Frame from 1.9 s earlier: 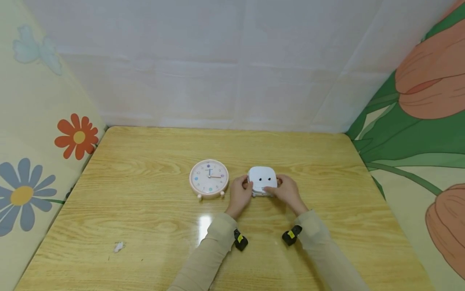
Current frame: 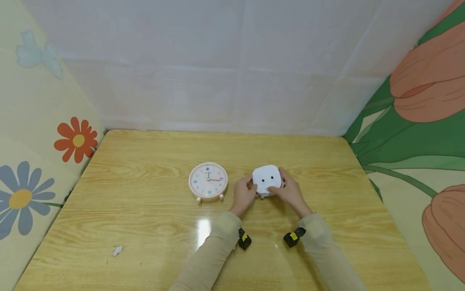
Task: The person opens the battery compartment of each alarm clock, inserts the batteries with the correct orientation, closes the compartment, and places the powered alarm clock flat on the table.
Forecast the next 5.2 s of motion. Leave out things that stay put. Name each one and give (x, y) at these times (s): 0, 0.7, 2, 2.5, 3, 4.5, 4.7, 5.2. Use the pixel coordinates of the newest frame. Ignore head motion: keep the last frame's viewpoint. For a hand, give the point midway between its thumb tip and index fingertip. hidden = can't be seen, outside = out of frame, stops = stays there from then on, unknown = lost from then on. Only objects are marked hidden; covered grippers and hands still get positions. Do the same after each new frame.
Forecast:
left hand: (257, 181) (261, 181) (263, 174) (265, 174) (265, 176) (253, 177) stops
right hand: (277, 178) (276, 175) (268, 180) (268, 181) (266, 181) (265, 185) stops

